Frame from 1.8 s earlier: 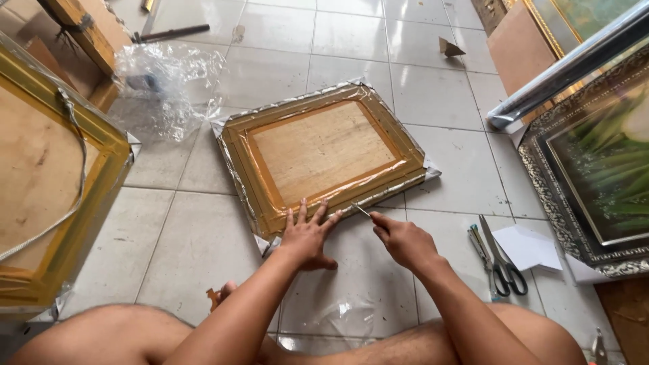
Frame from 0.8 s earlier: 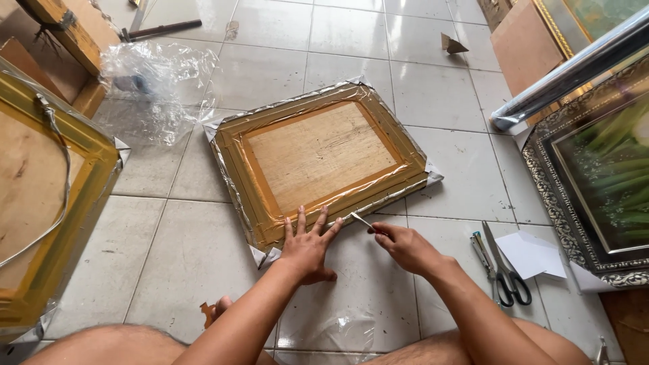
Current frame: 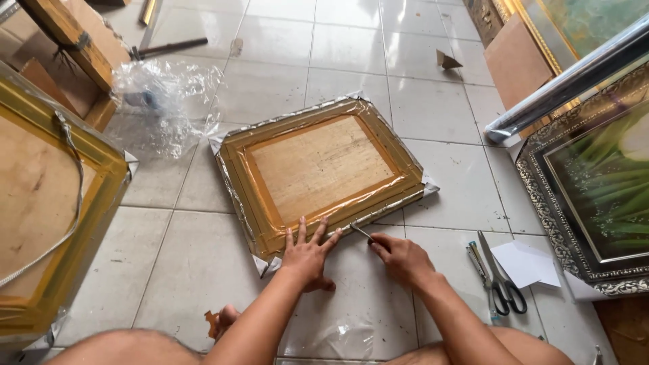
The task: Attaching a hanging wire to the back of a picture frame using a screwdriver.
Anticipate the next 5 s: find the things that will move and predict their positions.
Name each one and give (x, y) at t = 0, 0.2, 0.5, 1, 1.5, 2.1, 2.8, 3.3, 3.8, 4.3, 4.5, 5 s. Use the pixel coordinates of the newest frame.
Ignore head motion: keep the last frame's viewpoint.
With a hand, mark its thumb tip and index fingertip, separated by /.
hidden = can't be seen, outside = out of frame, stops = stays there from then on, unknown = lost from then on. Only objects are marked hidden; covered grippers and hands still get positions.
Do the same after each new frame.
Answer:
red and black screwdriver: (372, 239) (371, 247) (407, 242) (349, 256) (344, 255) (346, 254) (349, 245) (348, 245) (347, 253) (342, 260) (351, 269) (351, 261)
left hand: (332, 289)/(339, 232) (333, 289)/(339, 230) (332, 277)/(336, 231) (316, 268)/(299, 225) (303, 245)/(255, 221) (305, 244)/(257, 221) (305, 244)/(256, 221) (306, 244)/(257, 220) (304, 242)/(258, 221) (302, 242)/(258, 220) (304, 243)/(258, 220) (308, 248)/(259, 225)
right hand: (377, 244)/(371, 239) (374, 239)/(363, 253) (411, 220)/(398, 231) (351, 269)/(348, 249) (351, 263)/(343, 249) (352, 262)/(341, 252) (355, 249)/(351, 246) (352, 249)/(349, 245) (345, 251)/(355, 268) (342, 257)/(352, 278) (350, 252)/(349, 269) (352, 272)/(349, 255)

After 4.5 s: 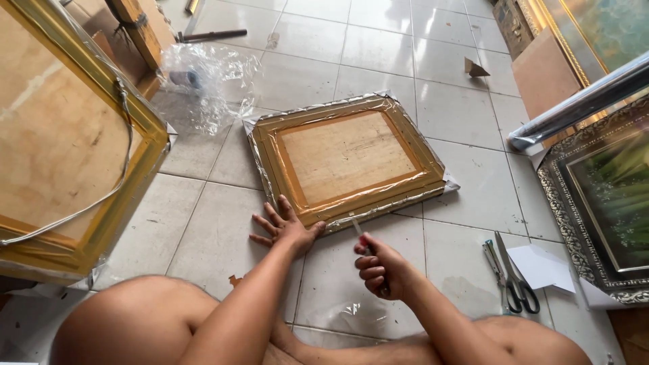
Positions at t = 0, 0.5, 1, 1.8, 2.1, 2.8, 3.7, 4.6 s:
small plastic-wrapped picture frame: (345, 161) (356, 156) (357, 155) (358, 154) (359, 153) (356, 155) (369, 148) (367, 148)
red and black screwdriver: (366, 248) (366, 242) (359, 242) (360, 239) (356, 239) (355, 244) (361, 249) (355, 248)
left hand: (322, 223)/(281, 197) (326, 227)/(283, 202) (327, 229)/(286, 206) (325, 228)/(287, 205) (324, 228)/(286, 205) (330, 226)/(285, 204) (338, 228)/(303, 204) (335, 223)/(307, 202)
right hand: (367, 233)/(364, 248) (367, 251)/(365, 237) (366, 254)/(359, 238) (361, 247)/(359, 239) (360, 250)/(355, 243) (358, 240)/(346, 248) (365, 257)/(359, 253) (354, 257)/(355, 250)

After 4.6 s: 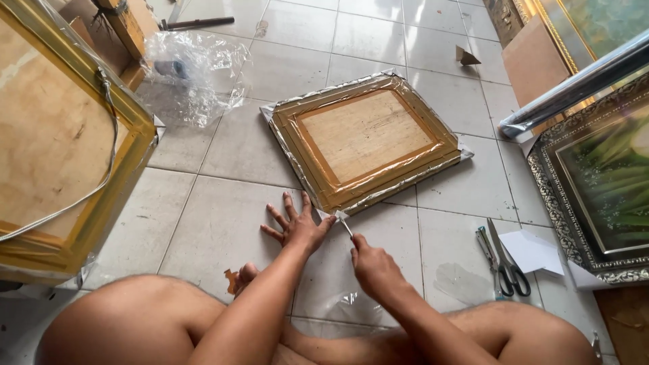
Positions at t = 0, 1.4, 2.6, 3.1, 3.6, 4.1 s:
red and black screwdriver: (355, 240) (370, 228) (368, 231) (373, 228) (369, 230) (367, 232)
right hand: (355, 249)/(354, 242) (377, 231)/(373, 228) (370, 229)/(369, 238) (376, 229)/(375, 232) (373, 226)/(366, 241) (367, 233)/(365, 235)

